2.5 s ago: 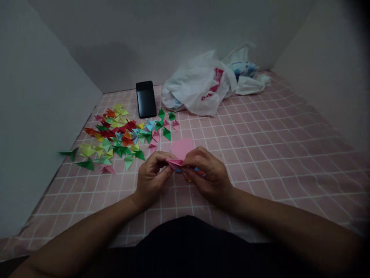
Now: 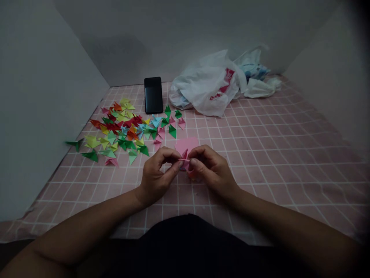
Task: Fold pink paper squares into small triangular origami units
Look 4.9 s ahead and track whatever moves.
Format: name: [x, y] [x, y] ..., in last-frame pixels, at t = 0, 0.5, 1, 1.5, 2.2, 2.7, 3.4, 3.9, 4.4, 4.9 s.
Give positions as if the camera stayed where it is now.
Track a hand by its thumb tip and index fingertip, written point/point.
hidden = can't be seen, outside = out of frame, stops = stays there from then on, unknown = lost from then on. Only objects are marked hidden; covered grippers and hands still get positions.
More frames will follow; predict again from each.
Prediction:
left hand: [182, 162]/[180, 159] [184, 162]/[183, 162] [183, 159]/[184, 167] [184, 160]/[181, 165] [185, 164]/[183, 167] [181, 160]/[181, 163] [182, 159]/[180, 165] [187, 160]/[184, 166] [189, 167]/[184, 164] [186, 164]/[180, 165]
right hand: [188, 161]/[190, 161] [188, 164]/[188, 167] [187, 161]/[190, 169] [187, 161]/[189, 167] [189, 163]/[189, 171] [189, 164]/[185, 169] [188, 159]/[189, 159] [188, 162]/[191, 162] [188, 163]/[193, 166] [185, 163]/[192, 166]

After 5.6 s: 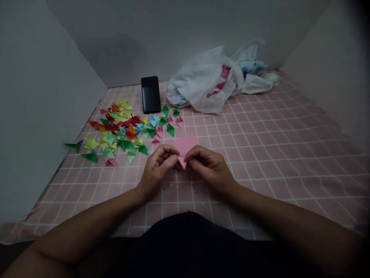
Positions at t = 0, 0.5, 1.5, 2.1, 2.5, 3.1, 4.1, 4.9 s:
small folded pink paper: [182, 161] [183, 159] [185, 160] [189, 163] [190, 162] [187, 161] [184, 162] [185, 164]
left hand: [177, 157]/[178, 155] [181, 160]/[180, 162] [182, 162]/[183, 163] [186, 165]/[187, 165] [195, 172]/[191, 168] [192, 169]/[187, 161] [179, 162]/[180, 163] [180, 165]/[178, 166]
right hand: [189, 161]/[187, 163] [183, 161]/[187, 160] [184, 161]/[187, 160] [186, 155]/[192, 162] [187, 154]/[195, 163] [187, 154]/[192, 160] [183, 163]/[187, 162] [185, 160]/[192, 161]

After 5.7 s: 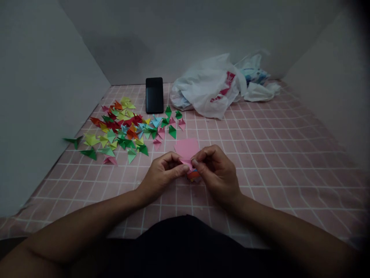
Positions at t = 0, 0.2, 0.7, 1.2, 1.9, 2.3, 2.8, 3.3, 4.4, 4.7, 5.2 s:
small folded pink paper: [187, 164] [186, 164] [185, 165] [186, 163] [186, 164] [186, 168] [185, 172] [188, 173] [187, 162] [183, 161] [184, 159]
left hand: [190, 166]/[184, 164] [185, 163]/[182, 166] [184, 163]/[184, 169] [190, 168]/[188, 176] [188, 168]/[187, 172] [189, 175]/[185, 181] [187, 177]/[182, 183] [191, 182]/[183, 188] [184, 165]/[178, 177] [181, 157]/[180, 167] [183, 157]/[182, 162]
right hand: [193, 161]/[199, 164] [191, 163]/[196, 167] [185, 165]/[190, 173] [188, 162]/[193, 171] [187, 165]/[194, 171] [185, 165]/[192, 174] [183, 172]/[189, 182] [186, 173]/[191, 189] [184, 165]/[192, 175] [185, 161]/[192, 174] [184, 162]/[185, 158]

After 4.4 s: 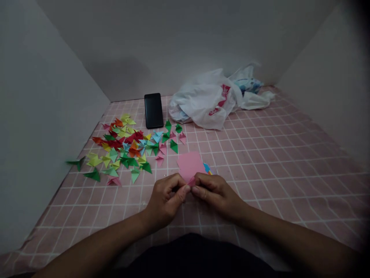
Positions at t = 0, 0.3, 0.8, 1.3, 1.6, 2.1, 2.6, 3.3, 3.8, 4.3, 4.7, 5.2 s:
left hand: [189, 186]/[184, 199] [186, 178]/[186, 188] [188, 178]/[187, 182] [189, 177]/[186, 182] [188, 178]/[187, 184] [188, 180]/[187, 181] [190, 183]/[187, 183] [190, 184]/[187, 179] [190, 185]/[189, 183] [189, 185]/[189, 185] [192, 185]/[187, 182] [190, 186]/[187, 190]
right hand: [189, 188]/[199, 196] [190, 184]/[198, 194] [189, 182]/[189, 176] [190, 182]/[193, 186] [190, 183]/[192, 187] [192, 185]/[196, 188] [191, 185]/[195, 190] [189, 185]/[194, 185] [189, 187]/[193, 183] [190, 187]/[195, 187] [191, 186]/[195, 186] [191, 187]/[194, 190]

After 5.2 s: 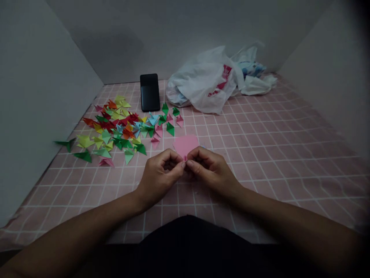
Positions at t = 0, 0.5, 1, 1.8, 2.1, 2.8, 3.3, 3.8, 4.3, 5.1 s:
small folded pink paper: [186, 160] [184, 163] [185, 161] [185, 159] [188, 160] [184, 161] [184, 157] [181, 166] [184, 156] [187, 157]
left hand: [185, 163]/[182, 167] [183, 164]/[182, 167] [183, 160]/[181, 162] [187, 160]/[183, 162] [188, 162]/[186, 166] [185, 159]/[182, 164] [186, 160]/[181, 167] [181, 156]/[179, 169] [184, 159]/[178, 155] [185, 161]/[184, 158]
right hand: [186, 162]/[189, 166] [186, 163]/[188, 168] [186, 161]/[187, 161] [186, 161]/[189, 163] [189, 162]/[193, 168] [186, 164]/[190, 175] [186, 163]/[189, 170] [183, 168]/[188, 177] [189, 156]/[189, 165] [188, 156]/[190, 165]

